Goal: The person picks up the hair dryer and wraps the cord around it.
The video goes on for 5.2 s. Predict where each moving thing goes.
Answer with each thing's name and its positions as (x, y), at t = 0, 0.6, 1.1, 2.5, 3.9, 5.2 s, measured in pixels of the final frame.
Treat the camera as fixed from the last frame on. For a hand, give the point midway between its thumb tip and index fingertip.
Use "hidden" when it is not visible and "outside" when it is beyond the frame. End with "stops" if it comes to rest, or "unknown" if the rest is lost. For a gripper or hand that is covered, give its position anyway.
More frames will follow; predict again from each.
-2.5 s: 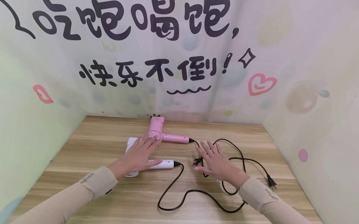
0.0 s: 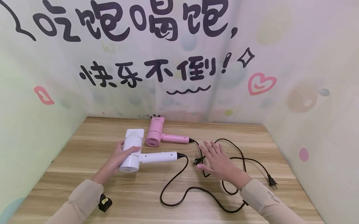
white hair dryer with black cord: (137, 156) (147, 148) (150, 145) (163, 146) (168, 147) (170, 147)
left hand: (132, 144) (143, 139) (144, 135) (159, 136) (165, 139) (166, 140)
right hand: (198, 155) (197, 148) (209, 151) (188, 158) (175, 159) (175, 160)

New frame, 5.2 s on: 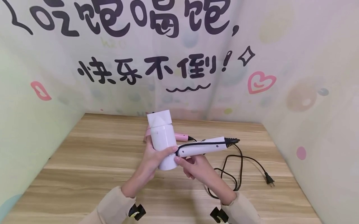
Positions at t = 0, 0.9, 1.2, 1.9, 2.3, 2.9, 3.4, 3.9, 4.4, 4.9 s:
white hair dryer with black cord: (171, 145) (170, 147) (168, 148) (176, 155) (174, 155) (168, 143) (168, 142) (171, 143) stops
left hand: (166, 138) (168, 141) (164, 137) (176, 149) (172, 148) (165, 138) (163, 131) (163, 131) (168, 138) (169, 140)
right hand: (175, 158) (175, 160) (190, 163) (189, 159) (192, 158) (180, 167) (175, 168) (178, 166) (178, 166) (181, 154)

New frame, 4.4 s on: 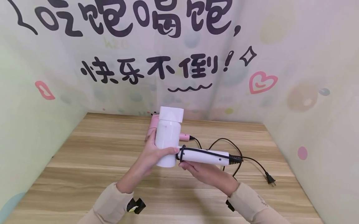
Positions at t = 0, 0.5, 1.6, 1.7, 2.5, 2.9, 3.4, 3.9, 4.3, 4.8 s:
white hair dryer with black cord: (173, 144) (172, 144) (176, 149) (176, 150) (168, 143) (169, 140) (167, 138) (170, 137) (166, 135) (166, 137)
left hand: (170, 137) (170, 139) (177, 142) (177, 142) (169, 136) (168, 132) (165, 129) (169, 130) (162, 130) (163, 133)
right hand: (179, 165) (182, 153) (196, 160) (196, 161) (190, 170) (188, 168) (182, 165) (177, 164) (175, 159) (175, 159)

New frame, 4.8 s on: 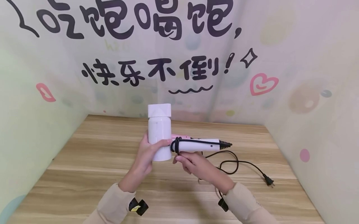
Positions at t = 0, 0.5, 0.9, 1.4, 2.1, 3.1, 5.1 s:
white hair dryer with black cord: (167, 139) (171, 145) (174, 149) (177, 156) (175, 155) (175, 151) (172, 142)
left hand: (164, 135) (166, 133) (174, 142) (179, 144) (178, 144) (178, 142) (169, 129)
right hand: (176, 161) (187, 159) (192, 161) (192, 161) (195, 152) (193, 155) (195, 146)

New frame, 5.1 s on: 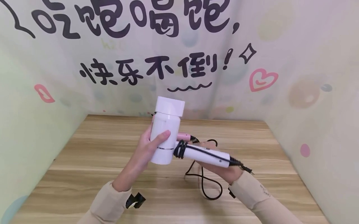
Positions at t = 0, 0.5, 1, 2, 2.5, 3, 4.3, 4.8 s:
white hair dryer with black cord: (171, 141) (175, 154) (173, 152) (171, 140) (168, 135) (168, 133) (169, 135) (174, 145)
left hand: (167, 127) (178, 141) (176, 142) (173, 133) (164, 125) (164, 125) (163, 126) (172, 133)
right hand: (194, 144) (186, 152) (197, 148) (188, 157) (180, 159) (172, 163) (185, 152) unknown

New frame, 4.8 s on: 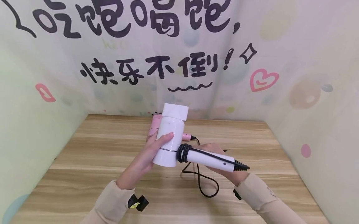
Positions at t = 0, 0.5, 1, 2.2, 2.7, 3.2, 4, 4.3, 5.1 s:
white hair dryer with black cord: (174, 144) (174, 149) (177, 157) (175, 153) (176, 145) (175, 139) (169, 132) (169, 132) (167, 128)
left hand: (172, 133) (173, 138) (178, 145) (178, 144) (178, 139) (176, 132) (164, 124) (165, 126) (161, 120)

